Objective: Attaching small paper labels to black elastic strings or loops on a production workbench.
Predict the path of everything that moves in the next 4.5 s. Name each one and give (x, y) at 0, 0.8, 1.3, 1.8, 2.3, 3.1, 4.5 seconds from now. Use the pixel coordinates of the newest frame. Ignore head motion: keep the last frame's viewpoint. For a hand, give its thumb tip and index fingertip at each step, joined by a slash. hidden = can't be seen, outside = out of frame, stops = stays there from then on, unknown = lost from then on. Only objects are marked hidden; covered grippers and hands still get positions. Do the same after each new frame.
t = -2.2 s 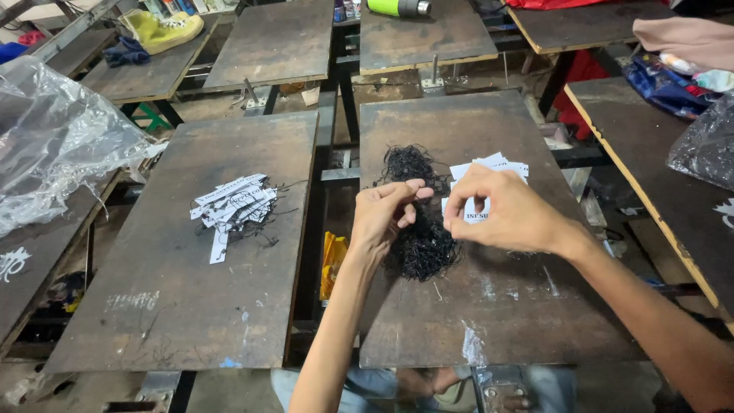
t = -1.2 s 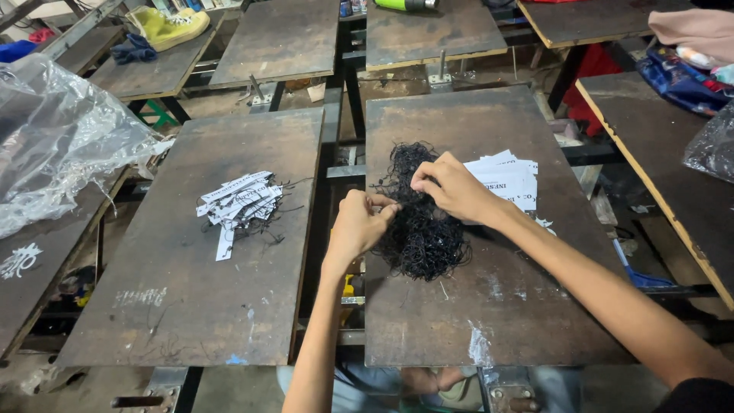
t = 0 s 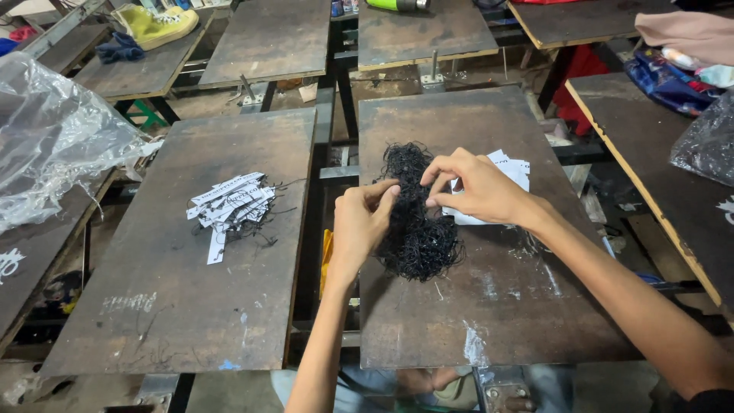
white printed paper label: hidden (479, 201) (482, 199) (461, 210) (458, 209) (444, 209) (431, 204)
thin black elastic string: (408, 189) (411, 201) (411, 205) (426, 207) (430, 205) (419, 206) (447, 157)
left hand: (394, 189)/(399, 180) (409, 202)/(412, 196) (409, 206)/(412, 199) (426, 210)/(432, 200) (423, 214)/(430, 202) (417, 207)/(426, 207) (398, 201)/(409, 213)
right hand: (428, 202)/(423, 190) (477, 219)/(476, 204) (482, 198)/(480, 196) (451, 209)/(447, 197) (442, 205)/(440, 194) (427, 199)/(424, 201) (493, 118)/(492, 120)

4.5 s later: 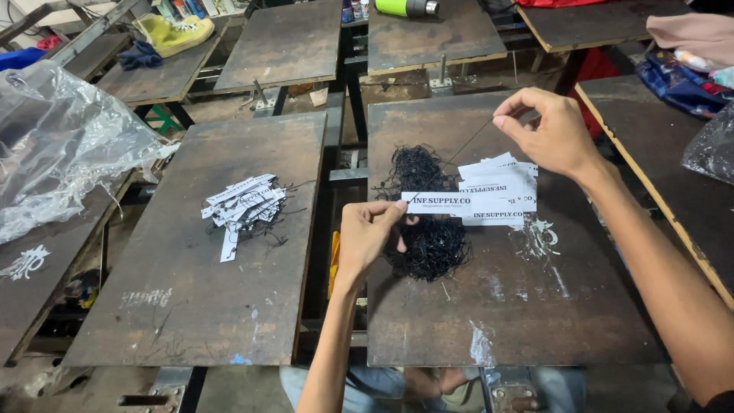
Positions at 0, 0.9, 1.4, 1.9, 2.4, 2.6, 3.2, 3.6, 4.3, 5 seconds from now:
white printed paper label: (437, 204) (427, 196) (409, 189) (412, 196) (269, 178) (237, 185) (243, 186) stops
thin black elastic string: (453, 158) (448, 159) (418, 204) (413, 194) (260, 195) (235, 194) hidden hidden hidden hidden
thin black elastic string: hidden hidden hidden hidden hidden hidden hidden hidden (400, 214) (426, 176)
left hand: (404, 200)/(415, 212) (395, 201)/(405, 198) (380, 196)/(382, 190) (376, 197)/(383, 191) (255, 191)/(258, 188) (211, 197)/(217, 193) (220, 194)/(221, 194) (365, 221)/(367, 219) (391, 221)/(392, 220) (415, 197)/(421, 205)
right hand: (499, 120)/(498, 122) (502, 123)/(501, 124) (465, 215)/(464, 211) (451, 185)/(445, 181) (445, 195)/(437, 189) (445, 198)/(437, 194) (444, 213)/(440, 214) (419, 212)/(421, 212) (409, 209)/(417, 212) (444, 157)/(439, 156)

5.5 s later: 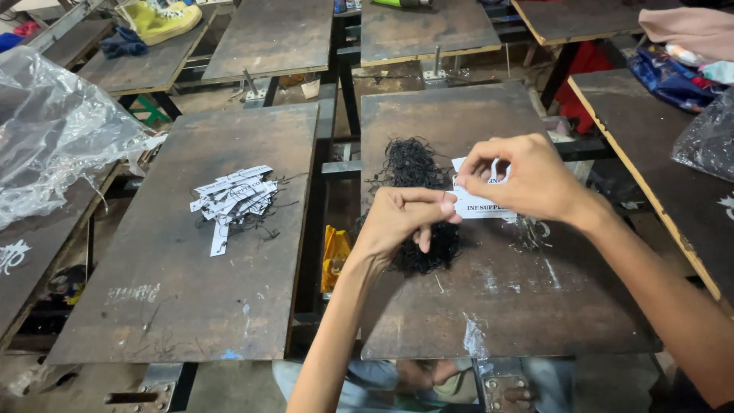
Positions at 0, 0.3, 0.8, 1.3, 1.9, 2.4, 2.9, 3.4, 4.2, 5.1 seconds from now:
white printed paper label: hidden hidden hidden (482, 193) (479, 185) (459, 195) (447, 198) (445, 197) (443, 192) (441, 185)
thin black elastic string: (455, 192) (453, 190) (436, 210) (413, 193) (425, 199) (425, 199) (417, 199) (420, 199) (419, 188) (443, 152)
left hand: (452, 209)/(454, 196) (432, 228)/(432, 213) (418, 219)/(430, 203) (409, 199)/(414, 186) (421, 205)/(429, 190) (423, 202)/(410, 185) (414, 208)/(406, 173) (414, 211)/(415, 205) (420, 191)/(426, 203) (406, 192)/(415, 204)
right hand: (463, 181)/(468, 179) (469, 168)/(478, 166) (460, 200)/(463, 198) (473, 203)/(476, 200) (468, 183)/(464, 177) (440, 187)/(437, 177) (427, 189)/(423, 185) (423, 194)/(419, 193) (424, 185)/(424, 190) (482, 110)/(480, 112)

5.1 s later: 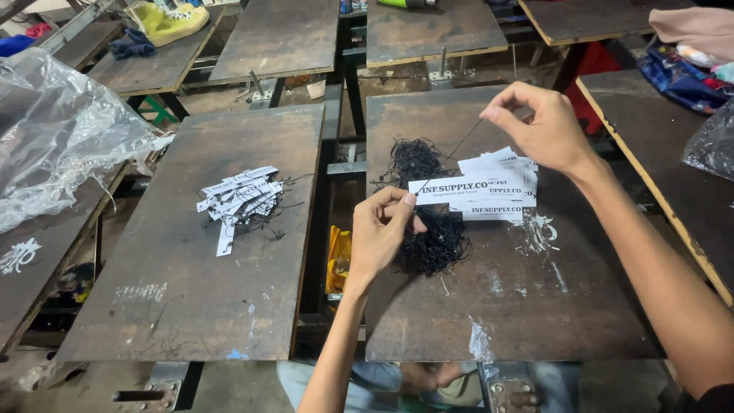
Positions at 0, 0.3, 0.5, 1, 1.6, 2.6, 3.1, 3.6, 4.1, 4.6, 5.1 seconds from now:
white printed paper label: (448, 188) (443, 185) (430, 172) (428, 185) (389, 180) (241, 182) stops
thin black elastic string: (450, 155) (449, 154) (436, 170) (426, 176) (394, 186) (236, 190) hidden hidden hidden hidden hidden
thin black elastic string: hidden hidden hidden hidden hidden hidden hidden hidden (403, 202) (414, 186) (423, 171)
left hand: (412, 194)/(422, 207) (406, 190)/(418, 199) (395, 185)/(407, 192) (391, 186)/(404, 192) (351, 190)/(366, 192) (202, 199)/(206, 212) (358, 206)/(360, 209) (391, 211)/(393, 206) (397, 202)/(401, 205) (409, 214)/(407, 214) (406, 157)/(420, 162)
right hand: (490, 113)/(487, 115) (497, 121)/(493, 123) (478, 165)/(476, 163) (467, 159)/(466, 158) (434, 184)/(428, 180) (467, 186)/(462, 181) (460, 206)/(457, 209) (423, 201)/(423, 199) (408, 201)/(408, 199) (425, 160)/(423, 155) (430, 182)/(428, 177)

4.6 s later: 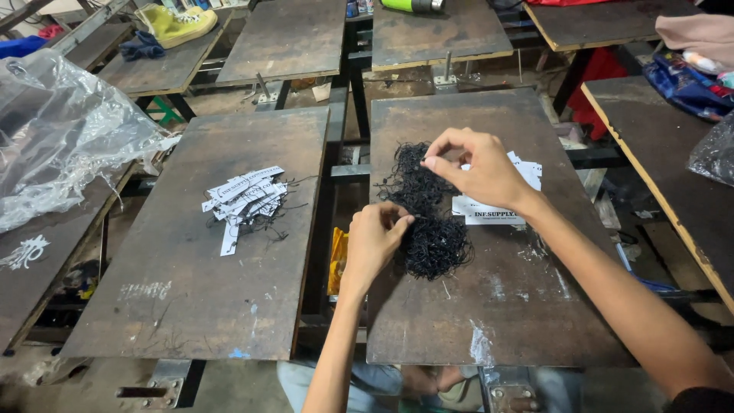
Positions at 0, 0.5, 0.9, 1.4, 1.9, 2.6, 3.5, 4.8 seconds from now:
white printed paper label: hidden hidden hidden (495, 195) (495, 195) (498, 199) (461, 216) (457, 217)
thin black elastic string: (417, 189) (427, 174) (419, 199) (414, 186) (425, 211) (448, 222) (440, 225) (438, 222)
left hand: (412, 217)/(410, 217) (410, 160)/(424, 165) (389, 153)/(397, 149) (410, 187)/(416, 182) (421, 209)/(425, 208) (446, 221)/(444, 215) (443, 227)/(437, 220) (445, 223)/(438, 219)
right hand: (429, 163)/(427, 159) (433, 185)/(431, 180) (442, 251)/(442, 250) (488, 215)/(488, 203) (488, 211)/(488, 198) (495, 209)/(497, 201) (447, 217)/(441, 212) (443, 215)/(436, 218)

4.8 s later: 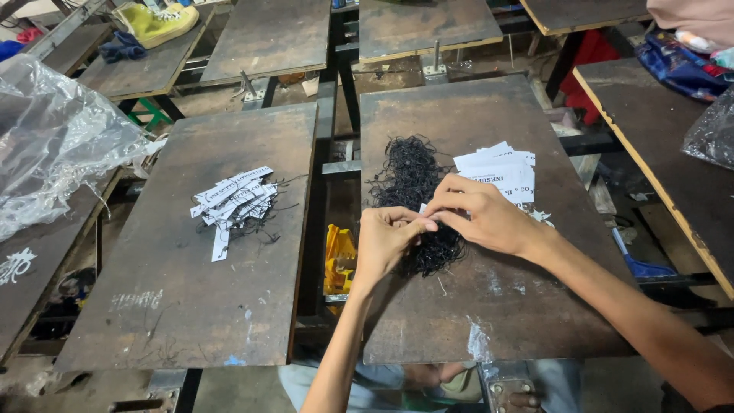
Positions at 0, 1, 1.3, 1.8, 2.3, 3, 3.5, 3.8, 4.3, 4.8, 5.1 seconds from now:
white printed paper label: (447, 215) (457, 216) (453, 212) (453, 205) (443, 204) (416, 175) (420, 195) (397, 180) (270, 173) (235, 184) (231, 183)
thin black elastic string: (429, 219) (424, 209) (423, 207) (423, 203) (436, 177) (418, 185) (419, 182) (399, 184) (260, 189) (230, 193) hidden
left hand: (437, 220)/(430, 216) (422, 209)/(427, 205) (418, 211)/(424, 207) (417, 206)/(428, 204) (406, 202)/(413, 206) (382, 184)/(390, 188) (383, 190)/(392, 193) (362, 184)/(371, 186) (243, 189)/(246, 190) (191, 201)/(191, 205) (251, 190)/(254, 189)
right hand: (434, 213)/(426, 215) (434, 206)/(434, 201) (431, 207)/(430, 203) (431, 204)/(428, 202) (467, 156)/(468, 151) (456, 205)/(462, 207) (457, 160)/(459, 155) (433, 203)/(431, 199) (430, 200)/(430, 197) (449, 183)/(446, 188) (479, 194)/(478, 189)

